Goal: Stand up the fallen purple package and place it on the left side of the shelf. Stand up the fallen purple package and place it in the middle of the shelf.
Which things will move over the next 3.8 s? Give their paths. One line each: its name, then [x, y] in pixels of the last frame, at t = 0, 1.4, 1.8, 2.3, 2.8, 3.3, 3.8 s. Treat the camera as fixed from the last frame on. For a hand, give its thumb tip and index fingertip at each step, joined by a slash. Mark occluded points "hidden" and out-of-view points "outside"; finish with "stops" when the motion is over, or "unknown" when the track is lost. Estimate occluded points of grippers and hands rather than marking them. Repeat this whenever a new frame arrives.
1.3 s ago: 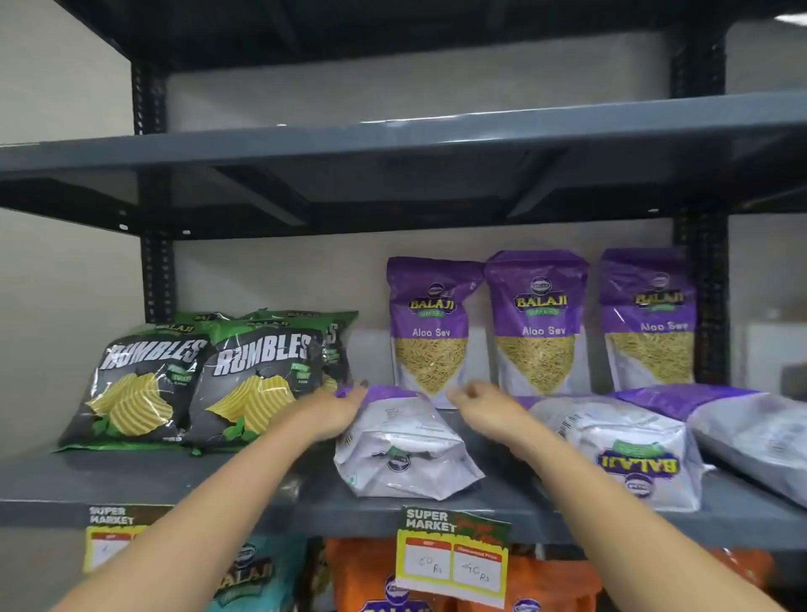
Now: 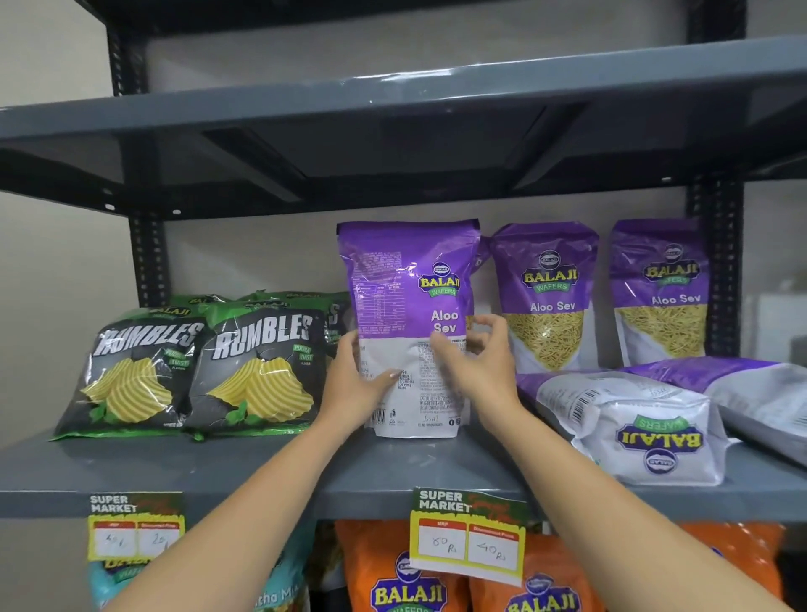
purple Balaji Aloo Sev pouch: [410, 331] [415, 330] [412, 327] [407, 327] [394, 332] [376, 338] [375, 339]
left hand: [402, 374]/[370, 333] [385, 401]/[396, 364] [388, 328]/[388, 334] [397, 359]/[389, 343] [393, 398]/[387, 374] [373, 410]/[363, 371] [504, 420]/[500, 383]
right hand: [434, 336]/[466, 322] [467, 309]/[436, 321] [450, 311]/[453, 330] [424, 341]/[431, 333] [401, 385]/[418, 350] [384, 394]/[401, 358] [595, 296]/[598, 294]

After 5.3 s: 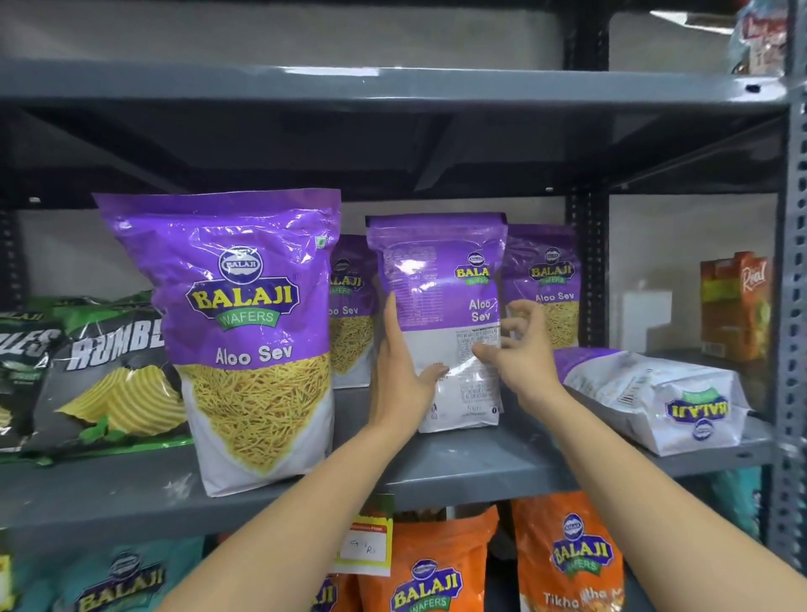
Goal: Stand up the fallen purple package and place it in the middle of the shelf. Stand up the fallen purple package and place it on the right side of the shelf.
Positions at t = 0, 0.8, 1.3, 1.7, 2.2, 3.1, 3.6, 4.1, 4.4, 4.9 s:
purple Balaji Aloo Sev pouch: [649, 394] [649, 394] [649, 394] [649, 394] [649, 394] [649, 394] [640, 393] [633, 385] [598, 330] [591, 314]
left hand: [448, 370]/[392, 293] [496, 397]/[439, 366] [430, 361]/[432, 364] [395, 363]/[407, 365] [446, 350]/[408, 337] [437, 372]/[363, 358] [595, 373]/[563, 361] [629, 369]/[590, 366] [608, 354]/[550, 290] [573, 371]/[564, 290]
right hand: [474, 350]/[506, 310] [482, 355]/[470, 334] [490, 314]/[486, 324] [469, 353]/[466, 344] [456, 383]/[457, 350] [464, 400]/[485, 346] [646, 310]/[665, 335] [640, 345]/[667, 359] [631, 318]/[654, 301] [626, 341]/[635, 329]

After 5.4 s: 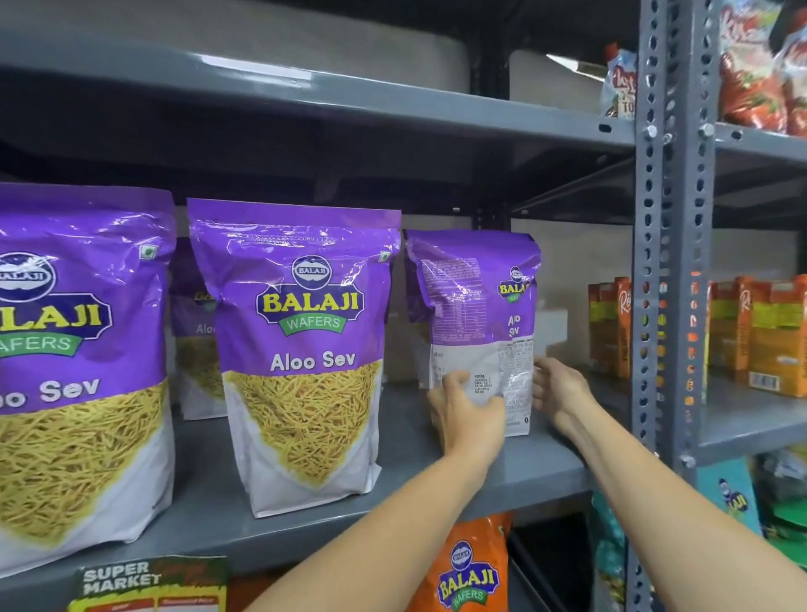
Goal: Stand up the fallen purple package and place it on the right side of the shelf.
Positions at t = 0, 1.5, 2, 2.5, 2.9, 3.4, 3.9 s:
purple Balaji Aloo Sev pouch: [477, 334] [483, 333] [495, 340] stops
left hand: [498, 396]/[469, 375] [488, 371]/[451, 365] [497, 386]/[449, 376] [496, 394]/[437, 365] [261, 427]/[213, 382] [308, 432]/[244, 361] [74, 489]/outside
right hand: [532, 364]/[521, 364] [503, 380]/[515, 354] [519, 394]/[516, 373] [519, 400]/[531, 372] [383, 412]/[399, 365] [314, 436]/[365, 355] [296, 389]/[343, 324]

